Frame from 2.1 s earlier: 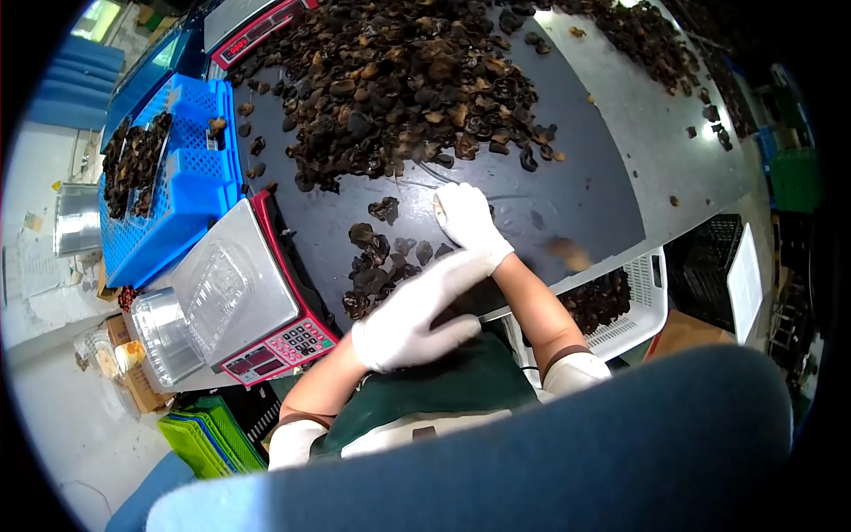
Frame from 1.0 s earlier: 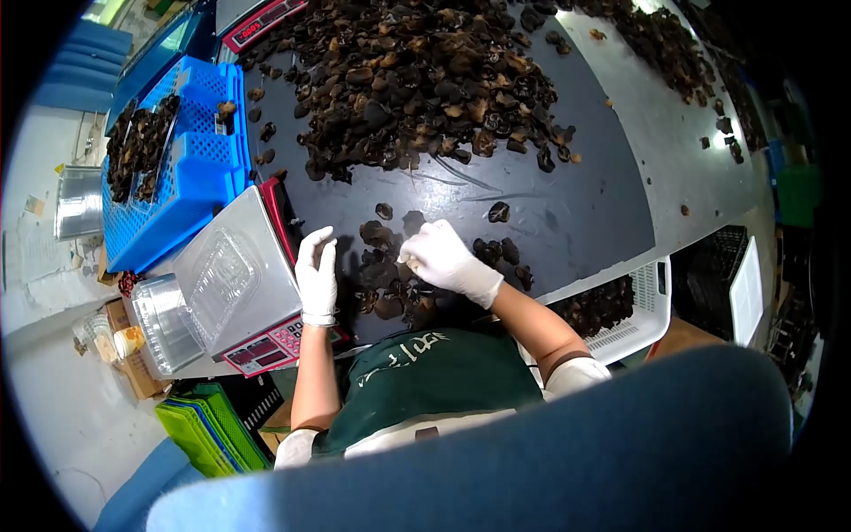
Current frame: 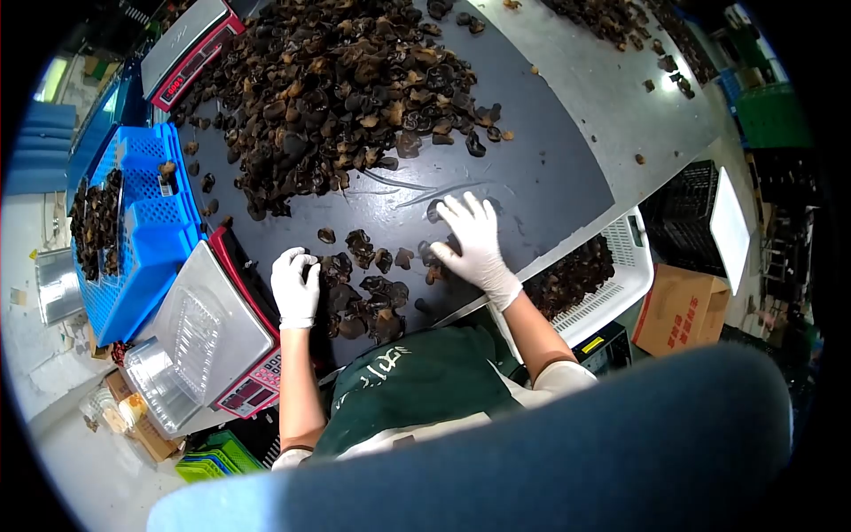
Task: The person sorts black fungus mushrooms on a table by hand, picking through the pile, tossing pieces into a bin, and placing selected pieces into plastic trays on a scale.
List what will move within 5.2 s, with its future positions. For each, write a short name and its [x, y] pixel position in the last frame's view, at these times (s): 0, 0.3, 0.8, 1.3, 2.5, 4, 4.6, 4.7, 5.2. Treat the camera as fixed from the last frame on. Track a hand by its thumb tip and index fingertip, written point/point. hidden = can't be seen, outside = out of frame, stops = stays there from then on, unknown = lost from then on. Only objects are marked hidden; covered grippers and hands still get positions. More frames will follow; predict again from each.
handful of black fungus: [363, 290] [369, 288] [380, 288] [354, 287] [394, 226] [214, 318] stops
small handful of black fungus: hidden hidden hidden hidden [320, 289] [320, 289] [342, 286] [346, 285] [327, 282]
left hand: [316, 266]/[310, 261] [384, 270]/[380, 253] [353, 277]/[348, 252] [366, 312]/[334, 268] [211, 335]/[200, 327] [245, 351]/[225, 334] [369, 318]/[319, 282] [374, 309]/[335, 270] [336, 260]/[327, 252]
right hand: [437, 243]/[442, 209] [381, 295]/[370, 266] [439, 311]/[431, 250] [372, 303]/[334, 269] [378, 198]/[359, 200] [347, 212]/[339, 195] [366, 282]/[347, 253] [374, 290]/[353, 266] [408, 322]/[395, 304]

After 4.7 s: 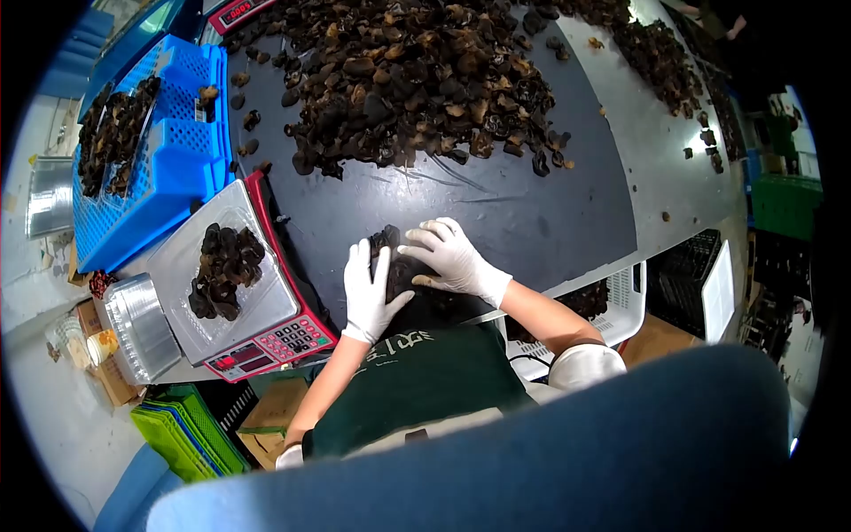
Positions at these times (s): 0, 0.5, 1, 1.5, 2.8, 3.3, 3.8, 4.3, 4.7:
clear plastic tray: [225, 274] [225, 274] [225, 274] [225, 274] [241, 263] stops
small handful of black fungus: [394, 266] [377, 258] [383, 267] [206, 302] hidden hidden hidden hidden hidden
left hand: [408, 296]/[383, 247] [389, 238]/[381, 227] [354, 243]/[372, 230] [202, 304]/[197, 294] [192, 297]/[184, 273] [177, 337]/[165, 337] [193, 319]/[174, 318] [191, 322]/[167, 323] [170, 334]/[151, 331]
right hand: [418, 277]/[405, 248] [443, 316]/[434, 296] [400, 236]/[390, 231] [213, 302]/[203, 283] [311, 183]/[304, 177] [273, 251]/[255, 243] [271, 261]/[261, 253] [257, 265]/[246, 257] [203, 300]/[187, 295]

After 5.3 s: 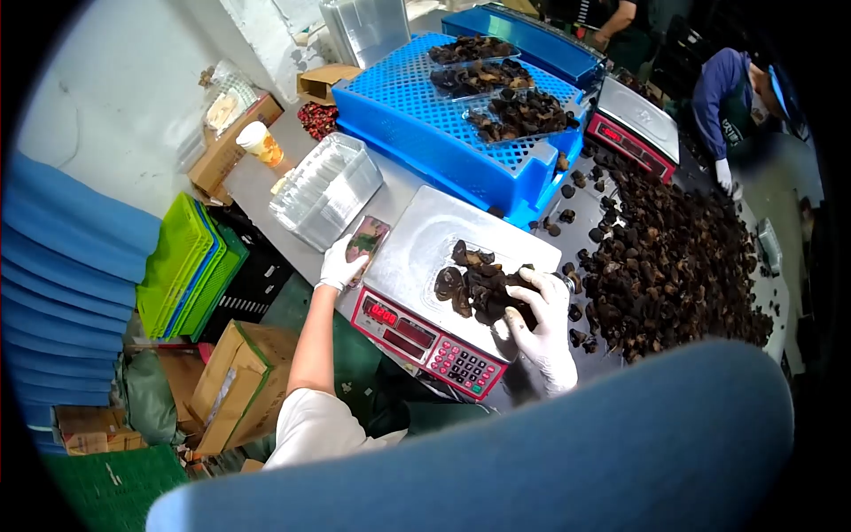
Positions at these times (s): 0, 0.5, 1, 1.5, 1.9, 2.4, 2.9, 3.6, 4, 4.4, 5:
left hand: [363, 257]/[348, 234] [367, 248]/[357, 222] [370, 248]/[357, 219] [375, 249]/[356, 221] [377, 245]/[356, 220] [369, 246]/[354, 218] [362, 234]/[346, 212] [554, 430]/[572, 412] [536, 346]/[541, 339] [470, 295]/[468, 276] [531, 385]/[539, 367]
right hand: [513, 312]/[514, 292] [584, 343]/[590, 330] [582, 336]/[588, 323] [491, 268]/[499, 263] [499, 274]/[505, 271] [614, 340]/[620, 334] [630, 476]/[635, 473] [586, 320]/[590, 309] [568, 329]/[571, 320] [570, 299]/[571, 292] [538, 389]/[539, 351]

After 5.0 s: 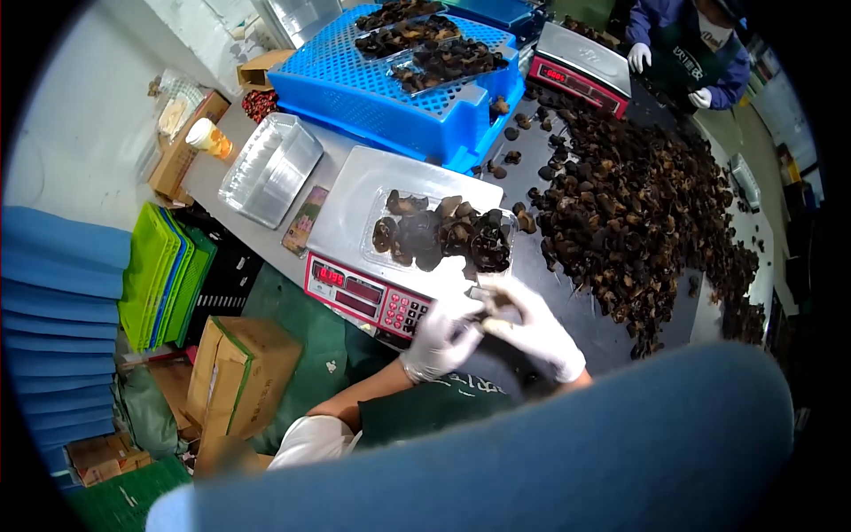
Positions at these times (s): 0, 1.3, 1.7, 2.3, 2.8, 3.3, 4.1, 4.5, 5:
clear plastic tray: [439, 235] [439, 235] [439, 235] [440, 238] [442, 234] [440, 237] [480, 127] [465, 102] [451, 86]
left hand: [477, 325]/[480, 304] [452, 253]/[459, 217] [323, 210]/[322, 185] [397, 261]/[373, 215] [422, 267]/[394, 207] [312, 236]/[296, 214] [415, 150]/[407, 133] [412, 128]/[402, 117] [393, 115]/[384, 105]
right hand: [483, 328]/[478, 287] [496, 255]/[500, 244] [563, 292]/[568, 280] [510, 277]/[517, 252] [470, 239]/[472, 222] [536, 277]/[543, 259] [548, 133]/[545, 118] [527, 94]/[524, 93] [517, 80]/[510, 83]

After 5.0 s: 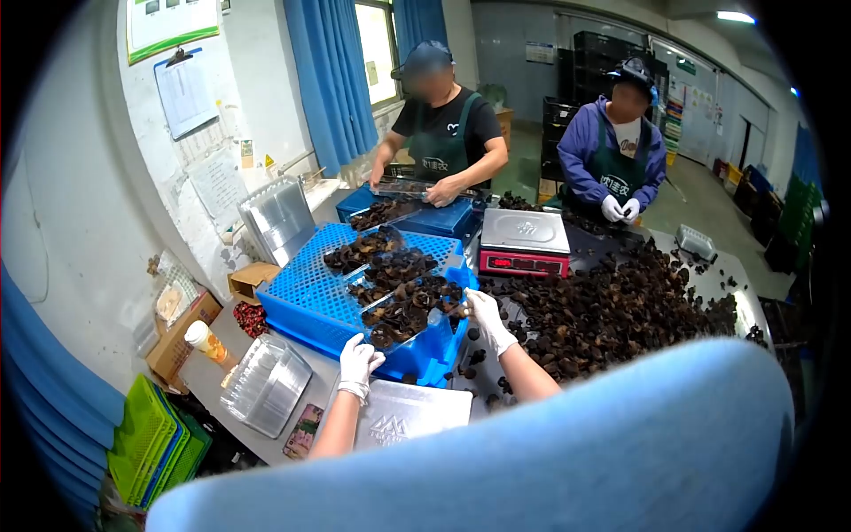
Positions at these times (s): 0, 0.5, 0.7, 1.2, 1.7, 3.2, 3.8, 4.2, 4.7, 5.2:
clear plastic tray: hidden [266, 385] [266, 385] [269, 385] [392, 445] [413, 443] stops
left hand: [369, 345]/[361, 334] [328, 352]/[319, 338] [260, 383]/[252, 377] [250, 389]/[251, 393] [358, 478]/[360, 472] [545, 442]/[550, 415] [518, 503]/[521, 472] [517, 502]/[525, 485] [539, 488]/[548, 474] [547, 464]/[555, 449]
right hand: [467, 290]/[461, 294] [466, 318]/[465, 306] [506, 381]/[499, 374] [542, 479]/[533, 475] [548, 503]/[544, 495] [616, 455]/[629, 439] [600, 495]/[611, 478] [549, 529]/[551, 519] [584, 480]/[591, 461] [581, 469]/[580, 460]

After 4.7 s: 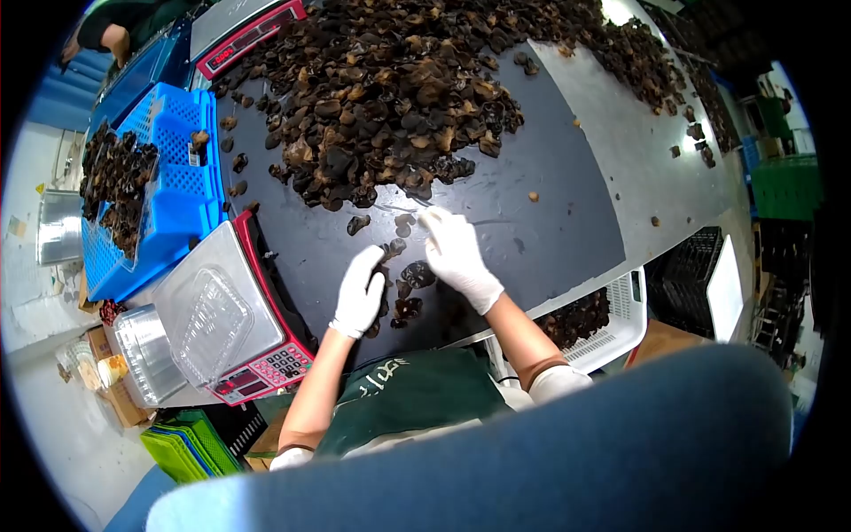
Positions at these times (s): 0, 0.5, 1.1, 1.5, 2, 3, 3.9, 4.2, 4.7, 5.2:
handful of black fungus: [402, 283] [402, 283] [402, 283] [402, 283] [402, 283] [402, 283] [374, 300] [397, 276] [465, 243] [491, 247]
left hand: [377, 274]/[377, 252] [366, 241]/[367, 216] [378, 336]/[364, 321] [369, 341]/[367, 321] [356, 325]/[349, 326] [468, 345]/[476, 326] [343, 289]/[332, 268] [328, 296]/[326, 281] [387, 308]/[390, 301] [442, 285]/[444, 272]
right hand: [429, 241]/[421, 213] [413, 229]/[404, 218] [480, 271]/[473, 263] [493, 266]/[488, 259] [520, 258]/[513, 250] [531, 267]/[526, 251] [384, 311]/[362, 292] [391, 279]/[386, 271] [472, 211]/[465, 217] [497, 216]/[491, 224]

